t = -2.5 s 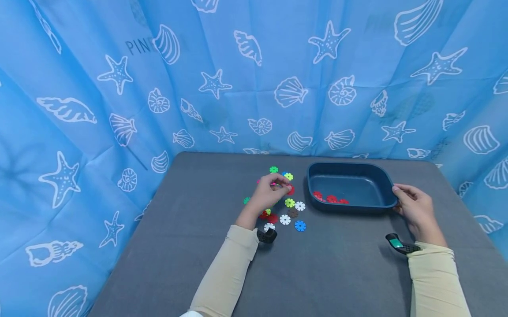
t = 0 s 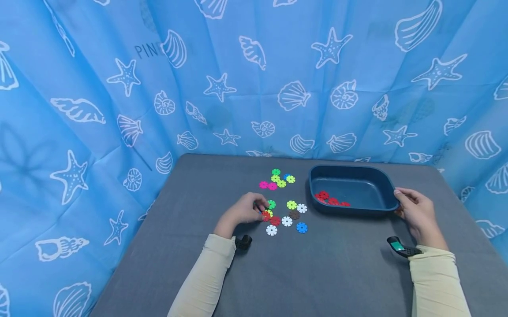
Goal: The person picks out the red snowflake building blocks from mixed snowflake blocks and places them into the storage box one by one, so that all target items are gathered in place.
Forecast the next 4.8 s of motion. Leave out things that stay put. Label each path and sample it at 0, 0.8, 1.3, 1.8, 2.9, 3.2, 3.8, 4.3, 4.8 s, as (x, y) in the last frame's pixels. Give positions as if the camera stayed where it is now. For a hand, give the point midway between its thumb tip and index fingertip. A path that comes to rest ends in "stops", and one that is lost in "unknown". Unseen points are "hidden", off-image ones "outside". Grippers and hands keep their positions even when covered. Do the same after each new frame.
red snowflake block: (267, 217) (279, 204) (308, 191) (315, 193) (319, 196) stops
red snowflake block: (275, 221) (275, 221) (275, 221) (275, 221) (275, 221) (275, 221) (276, 221) (274, 217) (286, 206)
left hand: (271, 213) (286, 203) (313, 190) (319, 191) (289, 202) (285, 213) (283, 219) (282, 220) (295, 210)

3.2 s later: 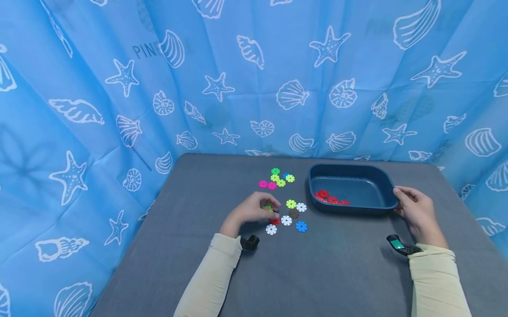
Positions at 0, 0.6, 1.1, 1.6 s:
red snowflake block: (275, 221) (275, 220) (273, 217) (285, 205)
left hand: (284, 212) (282, 219) (281, 219) (294, 209)

